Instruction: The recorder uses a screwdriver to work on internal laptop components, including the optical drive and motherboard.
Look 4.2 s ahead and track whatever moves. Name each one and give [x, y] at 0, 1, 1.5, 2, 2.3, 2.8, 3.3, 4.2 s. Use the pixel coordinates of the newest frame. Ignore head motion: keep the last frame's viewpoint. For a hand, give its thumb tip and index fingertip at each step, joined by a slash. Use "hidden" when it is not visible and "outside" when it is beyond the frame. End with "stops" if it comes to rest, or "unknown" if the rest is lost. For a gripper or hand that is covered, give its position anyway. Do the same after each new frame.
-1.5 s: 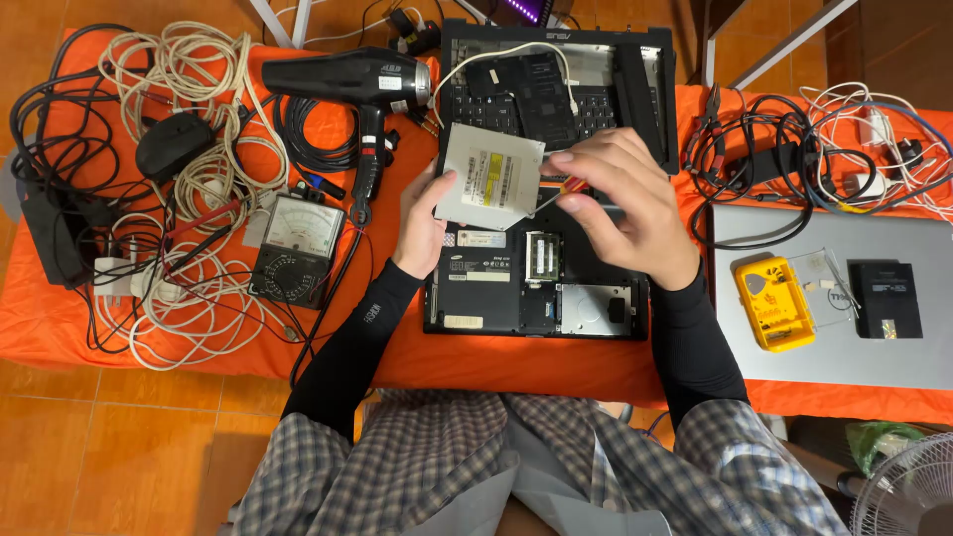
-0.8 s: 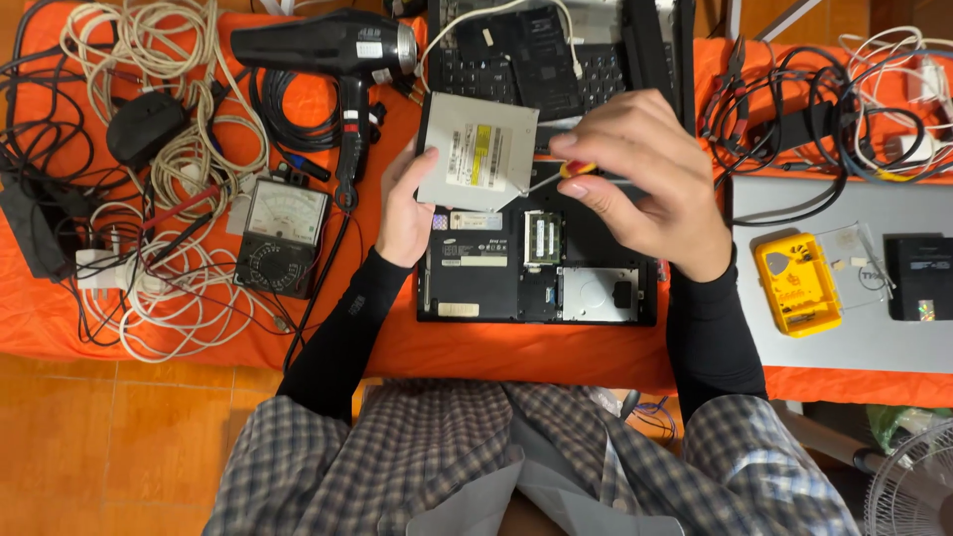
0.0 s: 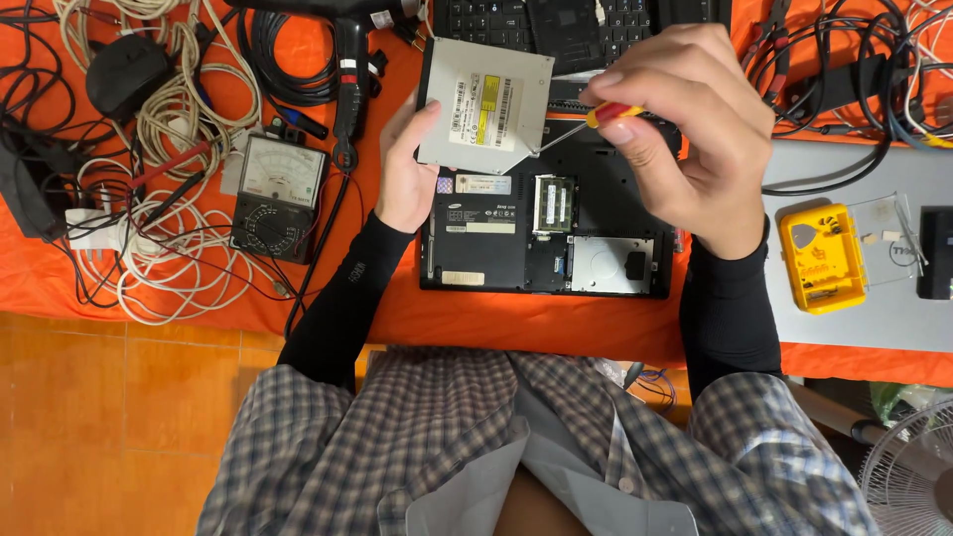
red and yellow screwdriver: [599, 118] [616, 110] [606, 112] [606, 107] stops
right hand: [605, 113]/[605, 84] [608, 117]/[623, 74] [599, 123]/[603, 82] [598, 115]/[598, 73] [613, 113]/[608, 63] [611, 113]/[614, 64] [615, 115]/[615, 58] [614, 117]/[610, 54]

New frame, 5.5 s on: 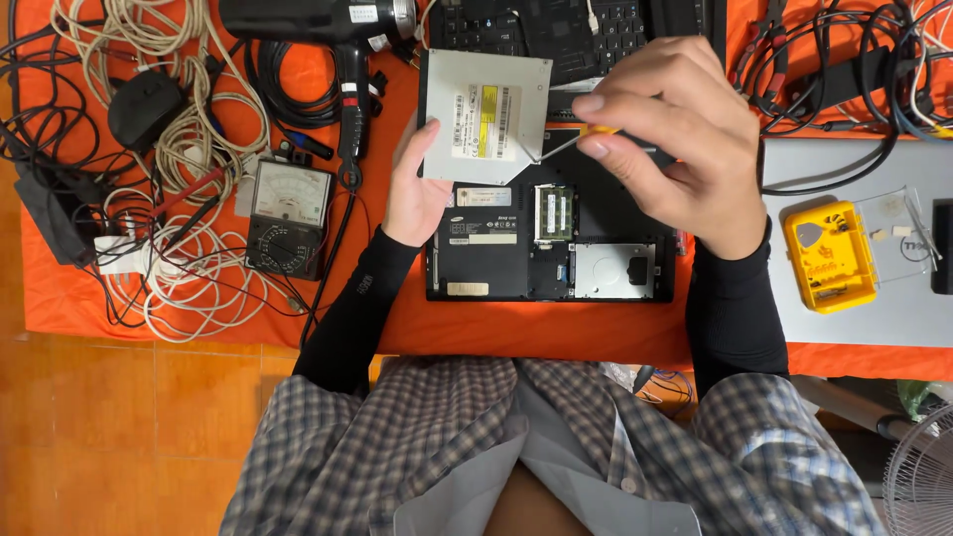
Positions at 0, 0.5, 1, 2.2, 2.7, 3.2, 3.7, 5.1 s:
red and yellow screwdriver: [590, 132] [580, 134] [573, 139] [594, 126] [593, 131] [582, 131] [582, 132] [567, 138]
right hand: [579, 137]/[590, 108] [588, 134]/[584, 101] [578, 143]/[565, 104] [597, 132]/[590, 86] [582, 143]/[586, 102] [577, 145]/[577, 106] [580, 147]/[579, 104] [564, 151]/[562, 120]

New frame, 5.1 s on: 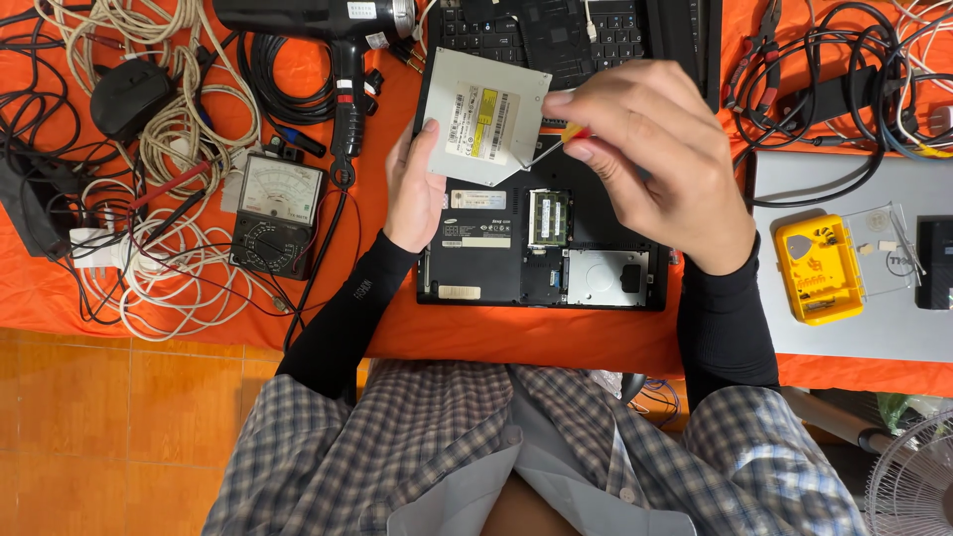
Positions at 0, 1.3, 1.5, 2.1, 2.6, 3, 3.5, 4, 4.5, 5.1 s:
red and yellow screwdriver: [570, 134] [614, 139] [709, 104] outside outside outside outside outside stops
left hand: [427, 127]/[449, 112] [424, 120]/[450, 103] [424, 120]/[448, 102] [432, 124]/[450, 99] [456, 130]/[472, 102] [452, 133]/[468, 105] stops
right hand: [567, 147]/[566, 114] [601, 147]/[622, 88] [711, 115]/[796, 51] outside outside outside outside outside stops

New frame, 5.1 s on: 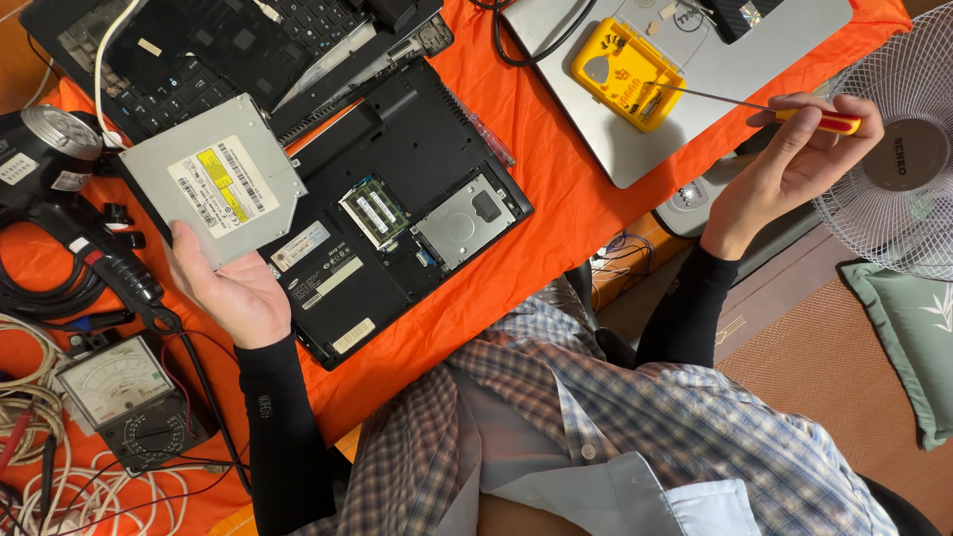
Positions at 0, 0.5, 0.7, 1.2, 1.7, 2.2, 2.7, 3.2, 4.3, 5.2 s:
silver optical drive with yellow label: [213, 180] [212, 181] [212, 181] [223, 194] [210, 210] [216, 206] [217, 209] [223, 202] [219, 208] [212, 203]
red and yellow screwdriver: [777, 112] [775, 109] [779, 106] [684, 6] [372, 65] [248, 180] [263, 161] [249, 170] [233, 192] [210, 217]
left hand: [175, 232]/[181, 187] [173, 232]/[177, 190] [173, 234]/[179, 191] [176, 249]/[182, 214] [225, 256]/[186, 223] [232, 260]/[188, 223] [252, 265]/[199, 225] [258, 261]/[192, 219] [249, 267]/[193, 219] [246, 262]/[182, 213]
right hand: [815, 109]/[833, 103] [813, 107]/[830, 100] [821, 101]/[840, 94] [741, 7]/[701, 12] [382, 36]/[368, 30] [249, 172]/[241, 99] [258, 142]/[249, 70] [251, 159]/[227, 94] [227, 189]/[214, 130] [210, 229]/[177, 189]

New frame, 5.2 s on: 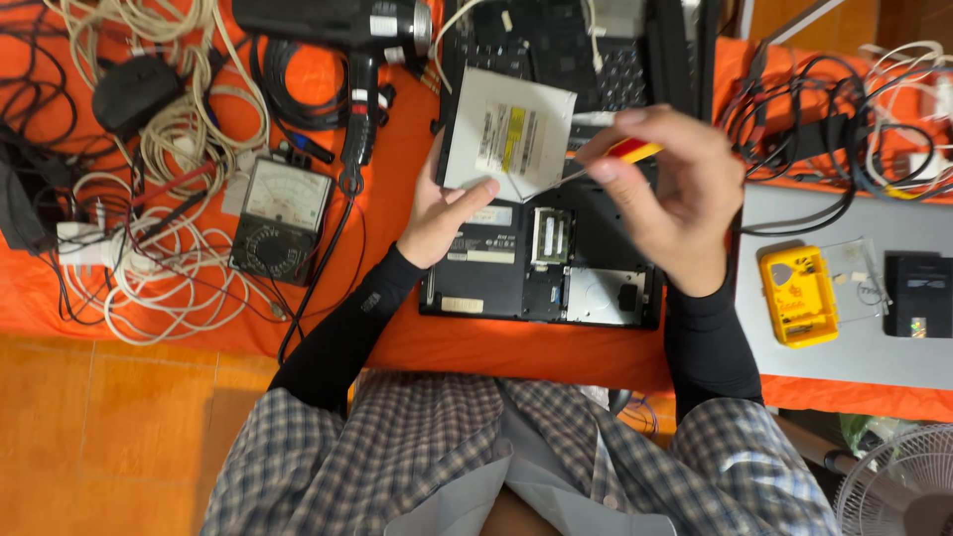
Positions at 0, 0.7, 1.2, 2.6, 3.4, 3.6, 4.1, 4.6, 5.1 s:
red and yellow screwdriver: [614, 156] [594, 174] stops
right hand: [597, 161]/[627, 127] [577, 184]/[597, 139] [582, 178]/[594, 144] [587, 176]/[583, 143] [591, 172]/[592, 128] [584, 181]/[583, 143] [583, 182]/[585, 142] [582, 181]/[583, 145] [586, 174]/[585, 137]

